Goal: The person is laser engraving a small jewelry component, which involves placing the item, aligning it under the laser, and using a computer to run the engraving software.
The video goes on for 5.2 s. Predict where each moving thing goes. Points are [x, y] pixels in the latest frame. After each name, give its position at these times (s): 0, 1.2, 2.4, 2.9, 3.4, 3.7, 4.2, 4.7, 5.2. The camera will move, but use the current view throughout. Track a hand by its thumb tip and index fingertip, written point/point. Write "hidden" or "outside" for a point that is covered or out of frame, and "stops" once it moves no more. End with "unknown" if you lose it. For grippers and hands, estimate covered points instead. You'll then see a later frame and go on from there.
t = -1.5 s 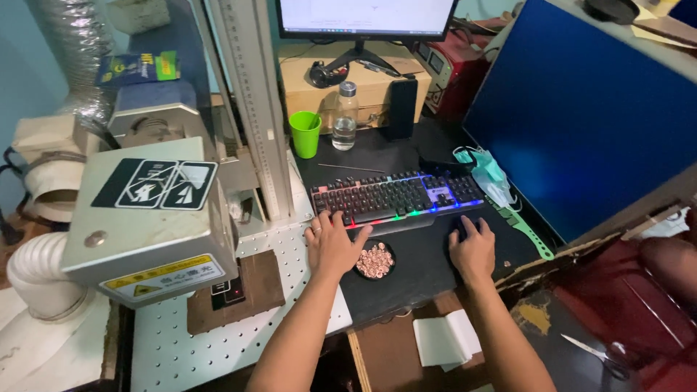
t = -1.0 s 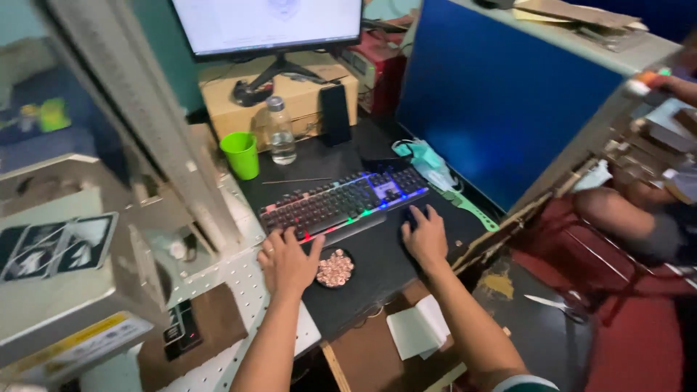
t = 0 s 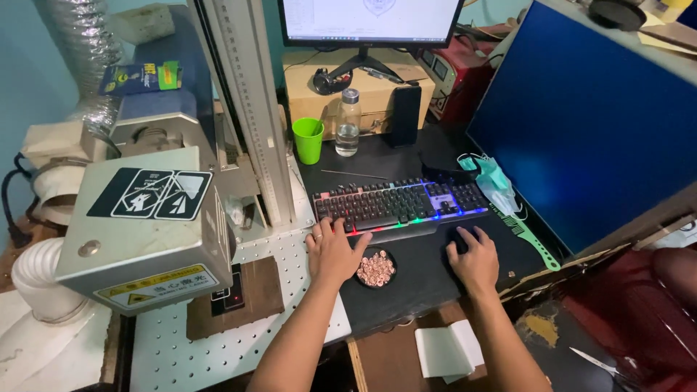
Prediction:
left hand: [371, 236]/[341, 222] [371, 234]/[341, 222] [376, 237]/[342, 222] [375, 239]/[342, 219] [361, 235]/[337, 216] [355, 244]/[341, 217] [350, 242]/[340, 216] [340, 243]/[335, 217] [351, 242]/[340, 221]

